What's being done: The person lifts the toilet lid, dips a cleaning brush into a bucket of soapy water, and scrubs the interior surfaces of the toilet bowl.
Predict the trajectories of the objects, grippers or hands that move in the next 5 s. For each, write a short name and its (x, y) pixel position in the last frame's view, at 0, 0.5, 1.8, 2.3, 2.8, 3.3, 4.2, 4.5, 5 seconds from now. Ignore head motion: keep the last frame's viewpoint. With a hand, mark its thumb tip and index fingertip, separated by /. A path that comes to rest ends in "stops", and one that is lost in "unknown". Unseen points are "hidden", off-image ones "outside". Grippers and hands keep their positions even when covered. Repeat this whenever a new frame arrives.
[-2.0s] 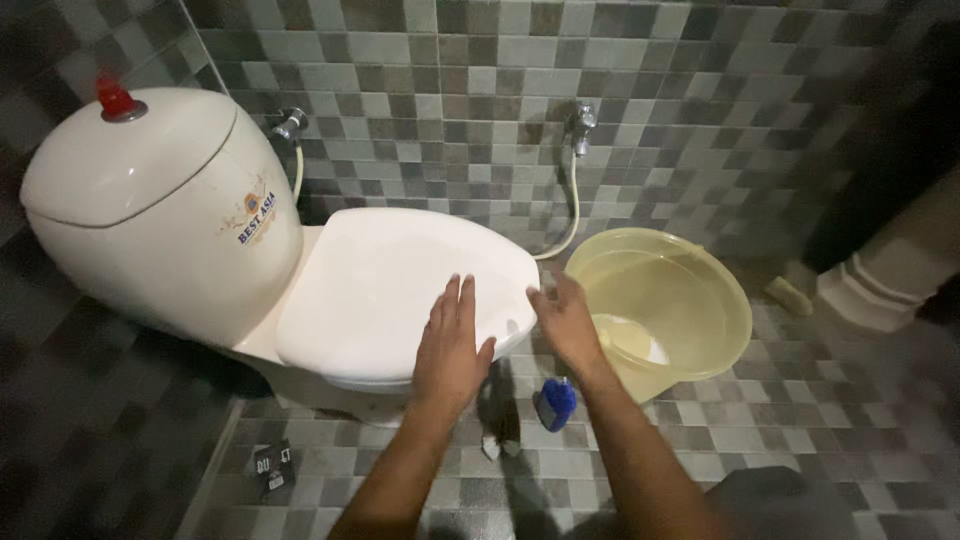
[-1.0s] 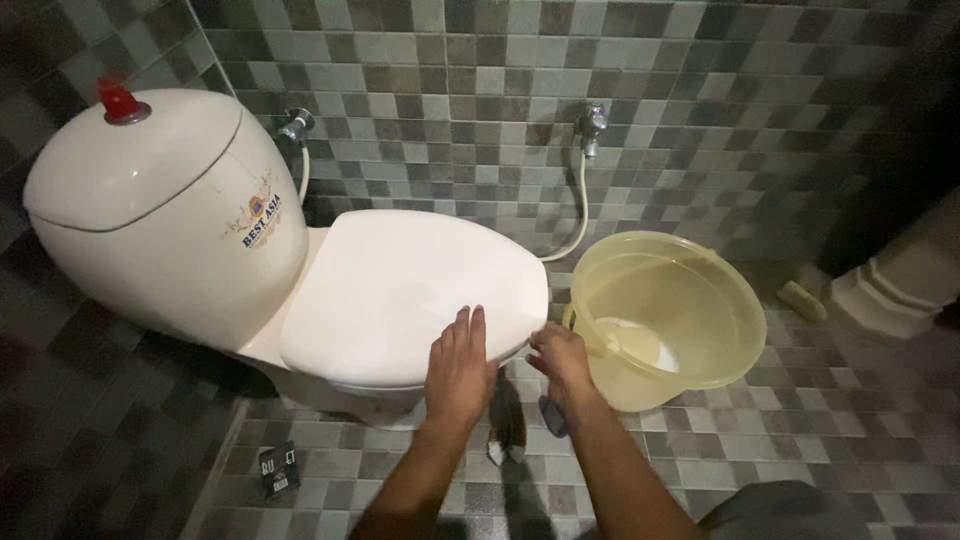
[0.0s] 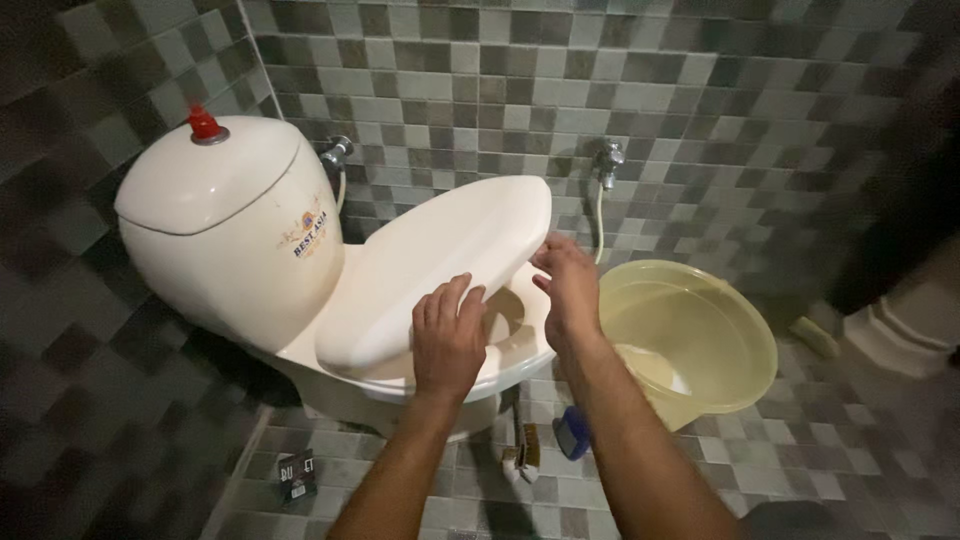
white toilet lid: (432, 267) (413, 225) (313, 174) (292, 183) (285, 205) stops
gray long-handled toilet brush: (518, 413) (518, 413) (518, 413) (518, 413) (518, 413) (518, 413) (518, 413) (521, 430) (525, 455)
left hand: (479, 310)/(476, 288) (424, 274)/(425, 248) (283, 289)/(271, 243) (287, 310)/(240, 257) (328, 309)/(262, 259) (388, 312)/(325, 256) (525, 347)/(517, 320) (564, 397)/(569, 387) (542, 403)/(543, 397)
right hand: (543, 254)/(535, 235) (483, 252)/(493, 182) (413, 285)/(416, 253) (409, 294)/(413, 262) (418, 289)/(424, 256) (456, 291)/(458, 252) (565, 319)/(564, 300) (586, 351)/(581, 345) (542, 392)/(541, 392)

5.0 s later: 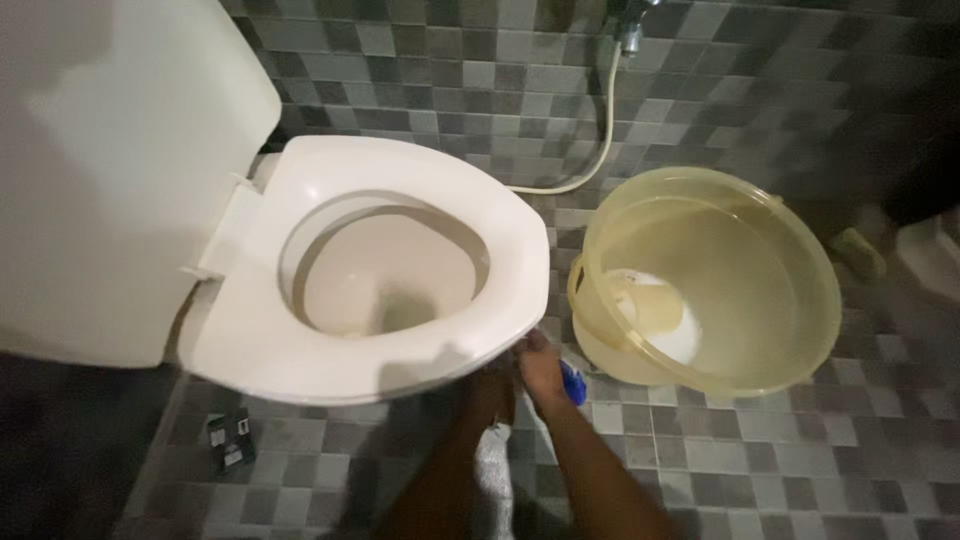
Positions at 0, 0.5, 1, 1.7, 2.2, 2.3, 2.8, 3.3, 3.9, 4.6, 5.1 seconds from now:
gray long-handled toilet brush: (488, 449) (500, 436) (515, 432) (555, 273) (582, 262) (596, 256) (682, 126) hidden (401, 188) (607, 298) (568, 327)
left hand: (511, 367)/(514, 356) (498, 356)/(501, 350) (499, 362)/(506, 357) (516, 386)/(529, 378) (526, 392)/(533, 371) (537, 389)/(548, 358) (572, 348)/(586, 316) (474, 261)/(499, 180) (420, 293)/(414, 249) (573, 309)/(571, 261) (683, 304)/(684, 262)
right hand: (514, 342)/(513, 337) (493, 349)/(490, 346) (482, 339)/(483, 336) (519, 371)/(526, 378) (544, 362)/(559, 351) (550, 362)/(571, 342) (596, 317)/(629, 308) (568, 86)/(568, 173) (350, 177)/(441, 232) (618, 287)/(619, 288) (709, 330)/(690, 300)

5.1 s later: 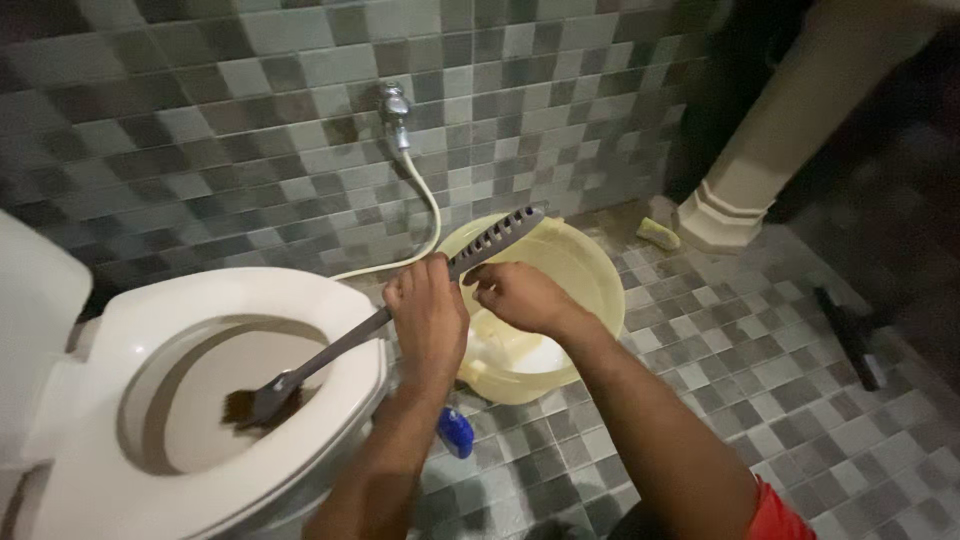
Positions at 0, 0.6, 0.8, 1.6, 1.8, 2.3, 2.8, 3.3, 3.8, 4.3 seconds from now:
gray long-handled toilet brush: (387, 314) (379, 302) (376, 302) (355, 302) (314, 307) (157, 355) (145, 358) (102, 383) (66, 414) (13, 458)
pale yellow plastic mug: (495, 333) (506, 332) (509, 329) (498, 311) (467, 270) (314, 316) (335, 287) (280, 260) (160, 260) outside
left hand: (453, 281)/(443, 257) (456, 272)/(440, 257) (457, 274)/(444, 247) (422, 267)/(408, 237) (359, 265)/(342, 265) (187, 336)/(162, 344) (168, 345)/(153, 346) (115, 354)/(101, 363) (82, 400)/(73, 402) (27, 441)/(19, 442)
right hand: (480, 293)/(471, 281) (518, 340)/(499, 336) (508, 343)/(503, 343) (520, 312)/(513, 289) (496, 289)/(493, 248) (352, 336)/(332, 281) (357, 311)/(329, 270) (291, 290)/(271, 236) (182, 294)/(155, 250) (40, 345)/(34, 327)

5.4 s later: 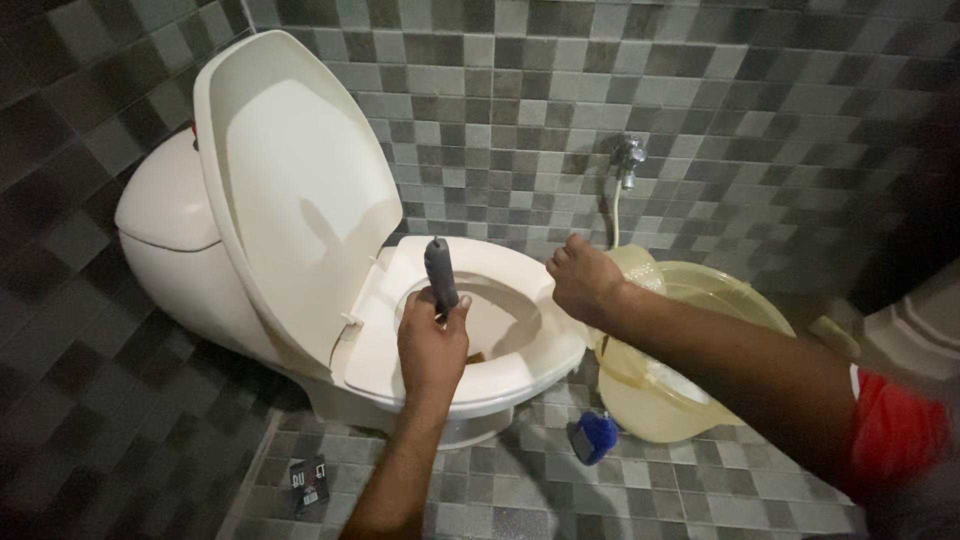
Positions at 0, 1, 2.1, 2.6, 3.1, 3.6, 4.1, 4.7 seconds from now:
gray long-handled toilet brush: (450, 305) (446, 312) (595, 328) (590, 319) (595, 314) (567, 300) (604, 233) (691, 168)
pale yellow plastic mug: (618, 288) (513, 290) (684, 337) (671, 355) (653, 373) stops
left hand: (464, 301)/(452, 302) (462, 309)/(455, 305) (637, 329)/(631, 305) (628, 318)/(622, 297) (626, 310)/(623, 285) (567, 340)/(542, 324) (555, 402)/(527, 367) (549, 396)/(529, 365)
right hand: (579, 299)/(578, 285) (535, 318)/(527, 283) (690, 337)/(722, 314) (680, 364)/(712, 356) (653, 330)/(658, 294) (589, 272)/(590, 276) (664, 190)/(662, 188) (804, 107)/(794, 114)

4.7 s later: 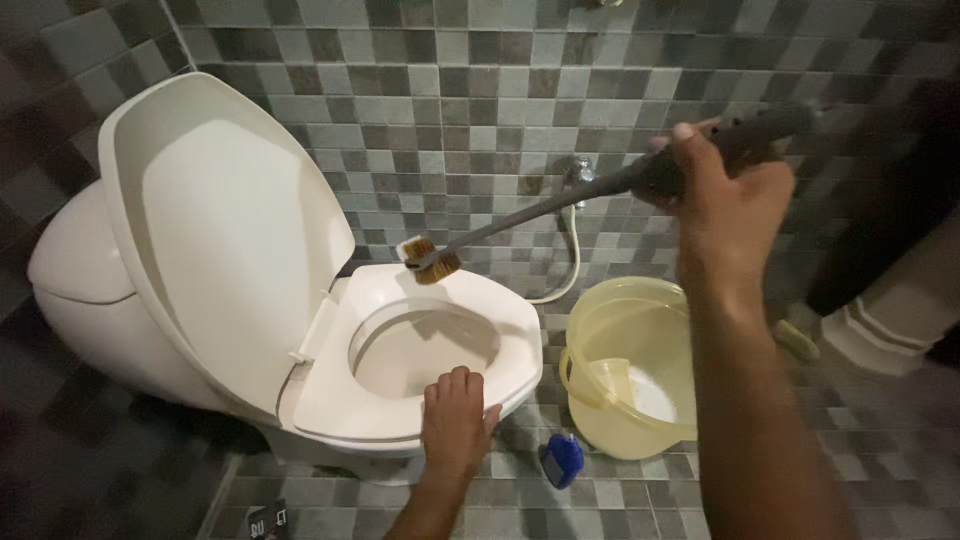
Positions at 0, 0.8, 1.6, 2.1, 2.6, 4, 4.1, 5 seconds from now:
white toilet seat: (402, 417) (409, 325) (264, 232) (227, 239) stops
gray long-handled toilet brush: (593, 191) (703, 138) (559, 243) (513, 271) (502, 290) (643, 306) (661, 306) (707, 335)
left hand: (498, 413)/(476, 383) (466, 345)/(448, 340) (217, 269)/(203, 272) (189, 307)/(191, 298) (328, 317)/(324, 293) (569, 335)/(567, 308) (587, 333)/(579, 309) (615, 351)/(615, 331)
right hand: (683, 131)/(678, 137) (901, 90)/(903, 93) (620, 174)/(630, 179) (541, 210)/(557, 200) (506, 250)/(524, 249) (712, 280)/(735, 264) (756, 281)/(786, 259) (617, 355)/(604, 312)

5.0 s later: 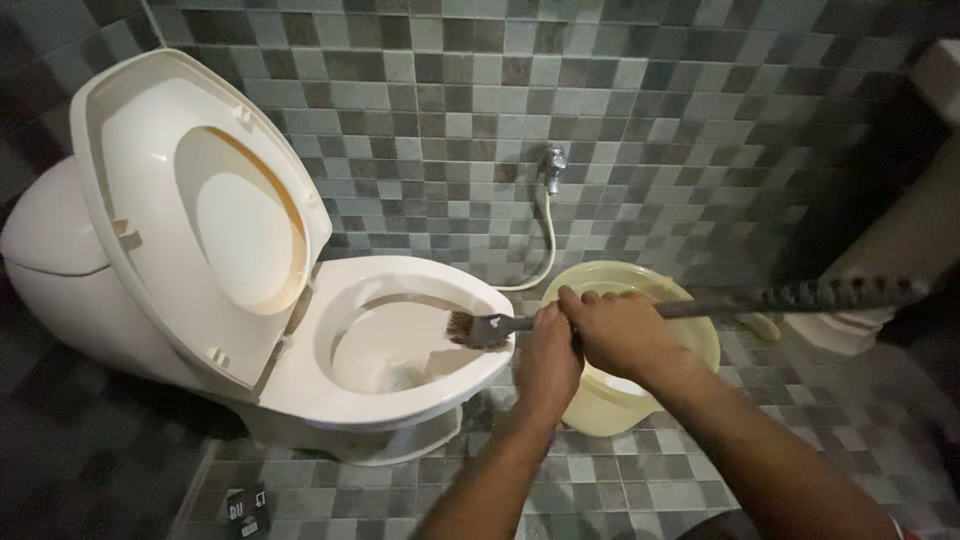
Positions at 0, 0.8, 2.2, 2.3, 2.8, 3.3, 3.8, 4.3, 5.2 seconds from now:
gray long-handled toilet brush: (660, 310) (650, 328) (613, 378) (593, 384) (493, 400) (499, 388) (483, 389) (444, 381) (411, 331)
left hand: (576, 329)/(576, 310) (561, 364)/(562, 324) (529, 390)/(522, 373) (506, 397)/(502, 378) (402, 399)/(398, 382) (413, 394)/(413, 381) (412, 388)/(403, 361) (388, 378)/(388, 340) (374, 348)/(378, 306)
right hand: (577, 332)/(565, 292) (608, 329)/(579, 310) (565, 393)/(533, 368) (543, 397)/(511, 372) (434, 407)/(405, 385) (452, 395)/(418, 381) (423, 392)/(409, 372) (404, 371)/(393, 351) (394, 326)/(391, 315)

